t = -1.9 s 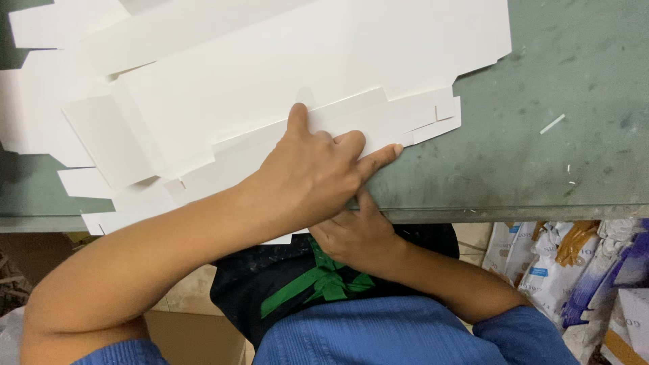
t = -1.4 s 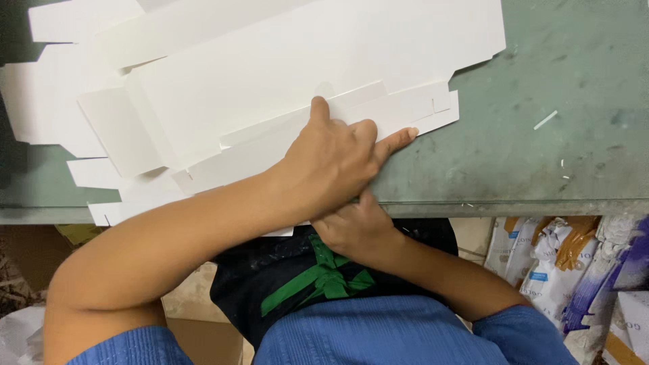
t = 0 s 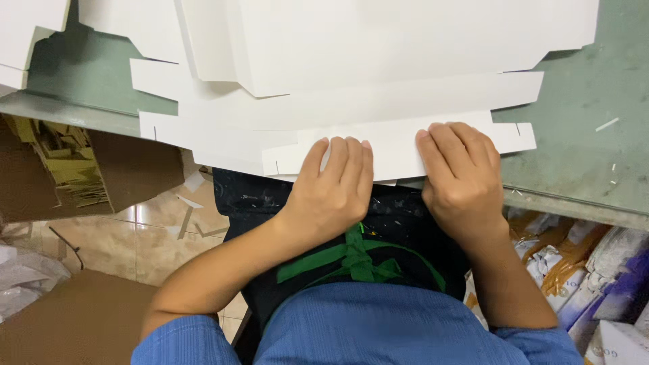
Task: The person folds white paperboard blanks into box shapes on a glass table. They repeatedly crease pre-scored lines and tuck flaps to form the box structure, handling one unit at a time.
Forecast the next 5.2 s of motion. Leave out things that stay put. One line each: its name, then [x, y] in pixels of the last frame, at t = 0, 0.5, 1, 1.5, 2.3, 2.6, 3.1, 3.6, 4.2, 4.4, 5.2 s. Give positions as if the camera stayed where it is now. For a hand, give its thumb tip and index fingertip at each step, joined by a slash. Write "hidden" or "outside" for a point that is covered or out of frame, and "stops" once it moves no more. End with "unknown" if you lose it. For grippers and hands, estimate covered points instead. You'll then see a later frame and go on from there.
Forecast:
white paperboard box blank: [390, 46] [394, 38] [391, 44] [390, 43] [386, 37] [390, 34] [390, 34] [392, 32] [396, 37] [389, 41] [394, 34]
left hand: [362, 163]/[366, 145] [344, 133]/[376, 104] [299, 166]/[316, 150] [310, 160]/[324, 147] [321, 126]/[343, 120] [352, 129]/[358, 146] [353, 95]/[375, 79] [362, 108]/[378, 77] [365, 175]/[351, 121] [359, 175]/[346, 122] [357, 174]/[350, 118]
right hand: [431, 144]/[419, 133] [453, 123]/[430, 129] [427, 155]/[422, 147] [436, 163]/[426, 149] [483, 132]/[459, 128] [433, 151]/[438, 120] [415, 105]/[427, 90] [355, 183]/[374, 108] [349, 188]/[366, 114] [358, 196]/[383, 115] [371, 210]/[398, 119]

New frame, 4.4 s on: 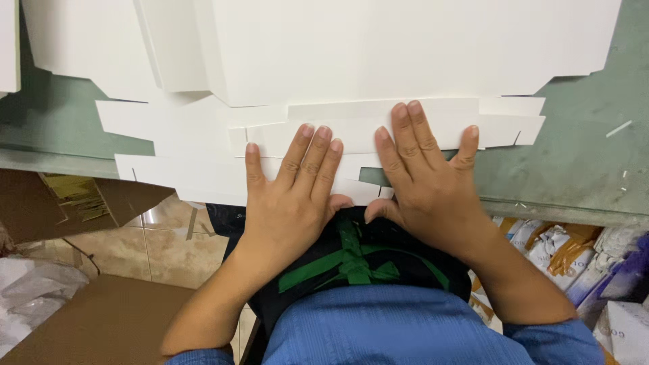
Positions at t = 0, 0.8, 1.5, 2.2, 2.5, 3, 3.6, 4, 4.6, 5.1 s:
white paperboard box blank: [380, 49] [385, 46] [371, 49] [377, 47] [377, 51] [358, 55] [371, 44] [362, 60] [363, 60] [351, 68]
left hand: [357, 196]/[339, 141] [354, 190]/[343, 137] [295, 184]/[299, 156] [285, 184]/[298, 153] [294, 173]/[299, 161] [300, 119]/[312, 125] [311, 123]/[322, 149] [304, 129]/[314, 135] [360, 127]/[372, 145] [350, 142]/[374, 131]
right hand: [356, 215]/[379, 128] [370, 237]/[394, 139] [338, 227]/[348, 141] [335, 225]/[361, 139] [457, 194]/[530, 125] [386, 123]/[372, 111] [400, 115]/[382, 124] [410, 153]/[425, 110] [409, 168]/[423, 134] [447, 167]/[465, 128]

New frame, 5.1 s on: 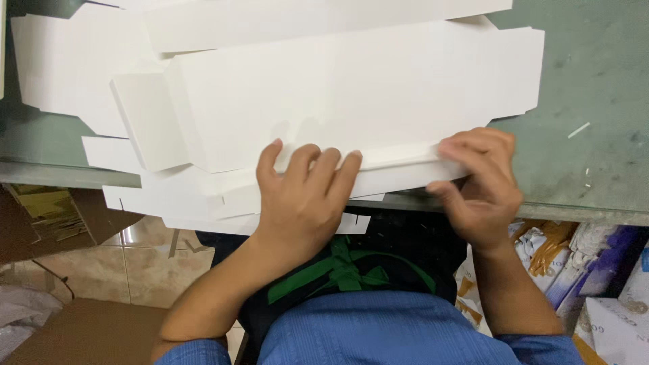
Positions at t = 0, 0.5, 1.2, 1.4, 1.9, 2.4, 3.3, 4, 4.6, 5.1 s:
white paperboard box blank: [330, 99] [326, 97] [317, 98] [317, 95] [321, 102] [325, 101] [324, 110] [331, 127] [330, 124] [350, 120]
left hand: [332, 167]/[354, 157] [315, 161]/[315, 180] [276, 166]/[272, 190] [274, 190]/[275, 202] [293, 203]/[299, 178] [285, 197]/[297, 180] [341, 214]/[345, 216] [341, 229]/[351, 226] [360, 228]/[364, 227] [346, 225]/[352, 217]
right hand: [423, 187]/[437, 150] [414, 155]/[419, 155] [370, 174]/[336, 165] [372, 175]/[334, 169] [335, 184]/[312, 168] [384, 204]/[406, 153] [419, 210]/[419, 201] [424, 220]/[422, 219] [427, 217]/[408, 221] [432, 205]/[411, 215]

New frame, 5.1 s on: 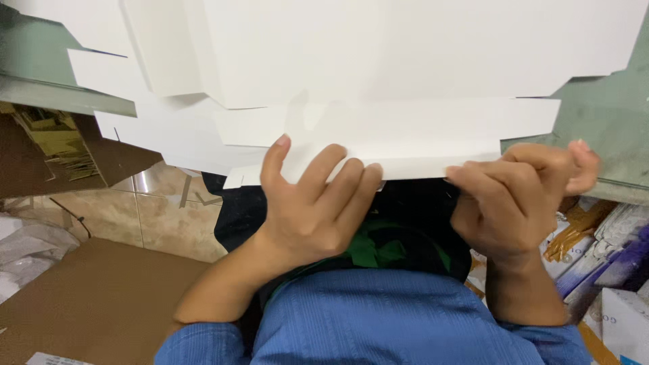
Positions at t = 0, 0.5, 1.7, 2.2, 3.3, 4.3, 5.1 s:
white paperboard box blank: [385, 49] [404, 50] [436, 44] [404, 39] [346, 48] [329, 86] [332, 70]
left hand: [368, 177]/[374, 170] [367, 181]/[374, 170] [337, 191]/[346, 183] [326, 164]/[334, 162] [361, 186]/[366, 176] [252, 196]/[268, 187] [298, 159]/[299, 149]
right hand: [471, 165]/[443, 176] [451, 173]/[420, 178] [397, 182]/[372, 180] [413, 169]/[395, 164] [413, 176]/[398, 175] [461, 194]/[456, 185] [411, 130]/[388, 129]

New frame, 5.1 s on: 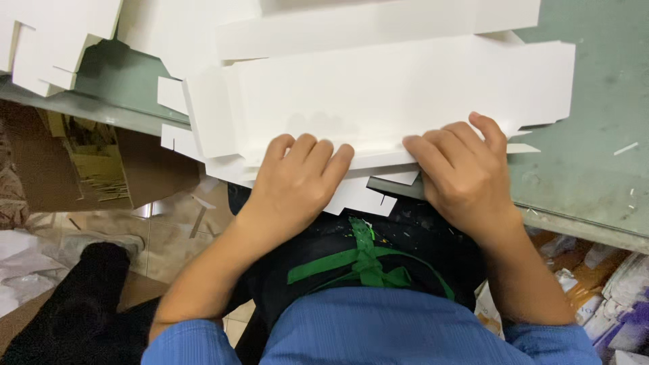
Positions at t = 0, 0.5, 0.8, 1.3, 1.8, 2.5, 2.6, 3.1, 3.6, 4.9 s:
white paperboard box blank: [370, 93] [369, 91] [367, 99] [371, 89] [374, 91] [368, 99] [368, 98] [363, 98] [374, 99] [370, 109]
left hand: [334, 162]/[337, 151] [253, 168]/[233, 175] [288, 182]/[256, 152] [315, 172]/[256, 160] [299, 167]/[306, 163] [252, 181]/[228, 163] [250, 181]/[208, 169] [259, 180]/[231, 164] [313, 176]/[319, 167] [385, 178]/[390, 181]
right hand: [428, 143]/[410, 141] [429, 157]/[424, 151] [436, 164]/[418, 163] [428, 160]/[410, 161] [430, 164]/[410, 159] [436, 161]/[424, 161] [438, 164]/[424, 162] [432, 165]/[411, 163] [416, 165]/[404, 163] [460, 184]/[444, 167]

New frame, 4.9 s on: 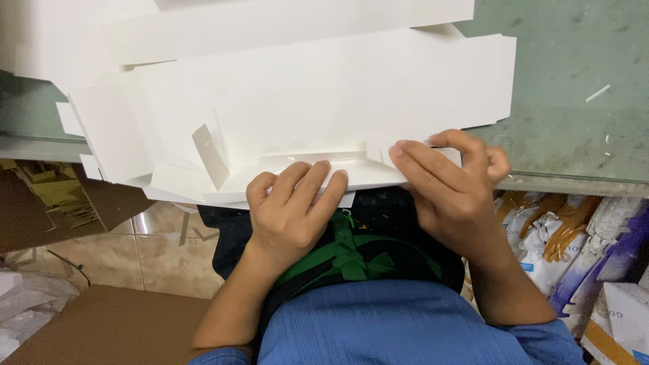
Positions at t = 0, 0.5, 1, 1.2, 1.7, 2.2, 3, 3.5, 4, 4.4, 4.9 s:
white paperboard box blank: [304, 99] [308, 100] [301, 101] [303, 101] [308, 98] [313, 95] [315, 91] [375, 94] [384, 99] [363, 75] [364, 68]
left hand: [332, 175]/[340, 177] [346, 181]/[355, 160] [339, 160]/[351, 146] [327, 165]/[345, 150] [346, 173]/[361, 152] [346, 169]/[366, 160] [364, 210]/[366, 197] [330, 219]/[358, 210] [314, 231]/[333, 207] [295, 202]/[307, 166] [315, 183]/[319, 165]
right hand: [416, 166]/[397, 150] [401, 200]/[456, 128] [397, 180]/[423, 141] [409, 174]/[414, 149] [418, 189]/[444, 165] [421, 208]/[443, 190] [401, 207]/[394, 188] [425, 233]/[408, 169] [427, 196]/[410, 181] [428, 181]/[408, 159] [415, 169]/[405, 161]

